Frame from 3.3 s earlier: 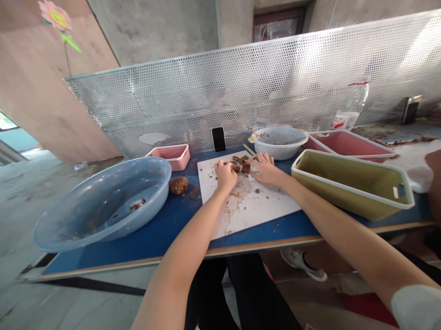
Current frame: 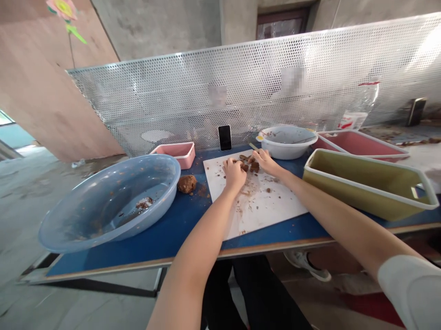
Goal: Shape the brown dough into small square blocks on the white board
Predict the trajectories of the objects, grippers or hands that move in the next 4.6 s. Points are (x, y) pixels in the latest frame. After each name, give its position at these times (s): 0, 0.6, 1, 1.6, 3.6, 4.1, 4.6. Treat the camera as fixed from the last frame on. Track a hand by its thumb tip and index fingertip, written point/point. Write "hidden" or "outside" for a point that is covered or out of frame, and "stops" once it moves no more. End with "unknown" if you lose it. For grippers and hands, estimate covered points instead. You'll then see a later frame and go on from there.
left hand: (238, 170)/(244, 168) (238, 170)/(243, 168) (238, 170)/(244, 168) (238, 170)/(244, 168) (244, 166)/(250, 161) (246, 168)/(254, 160) (244, 169)/(249, 163)
right hand: (253, 150)/(249, 163) (251, 151)/(249, 165) (250, 151)/(250, 165) (250, 152)/(249, 165) (263, 150)/(253, 162) unknown

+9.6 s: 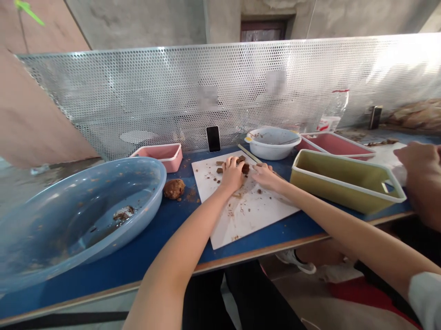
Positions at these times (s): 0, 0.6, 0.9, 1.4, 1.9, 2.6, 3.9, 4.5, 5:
left hand: (239, 172)/(244, 164) (239, 171)/(245, 164) (239, 172)/(244, 164) (239, 171)/(245, 162) (234, 170)/(240, 171) stops

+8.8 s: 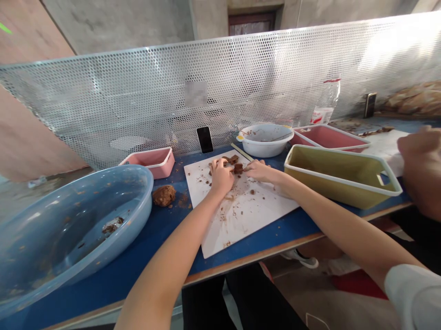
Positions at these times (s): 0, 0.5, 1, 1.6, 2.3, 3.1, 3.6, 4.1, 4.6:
left hand: (227, 173)/(234, 174) (226, 172)/(234, 174) (226, 173)/(234, 165) (229, 173)/(237, 165) (228, 174)/(235, 162) (227, 173)/(234, 163) stops

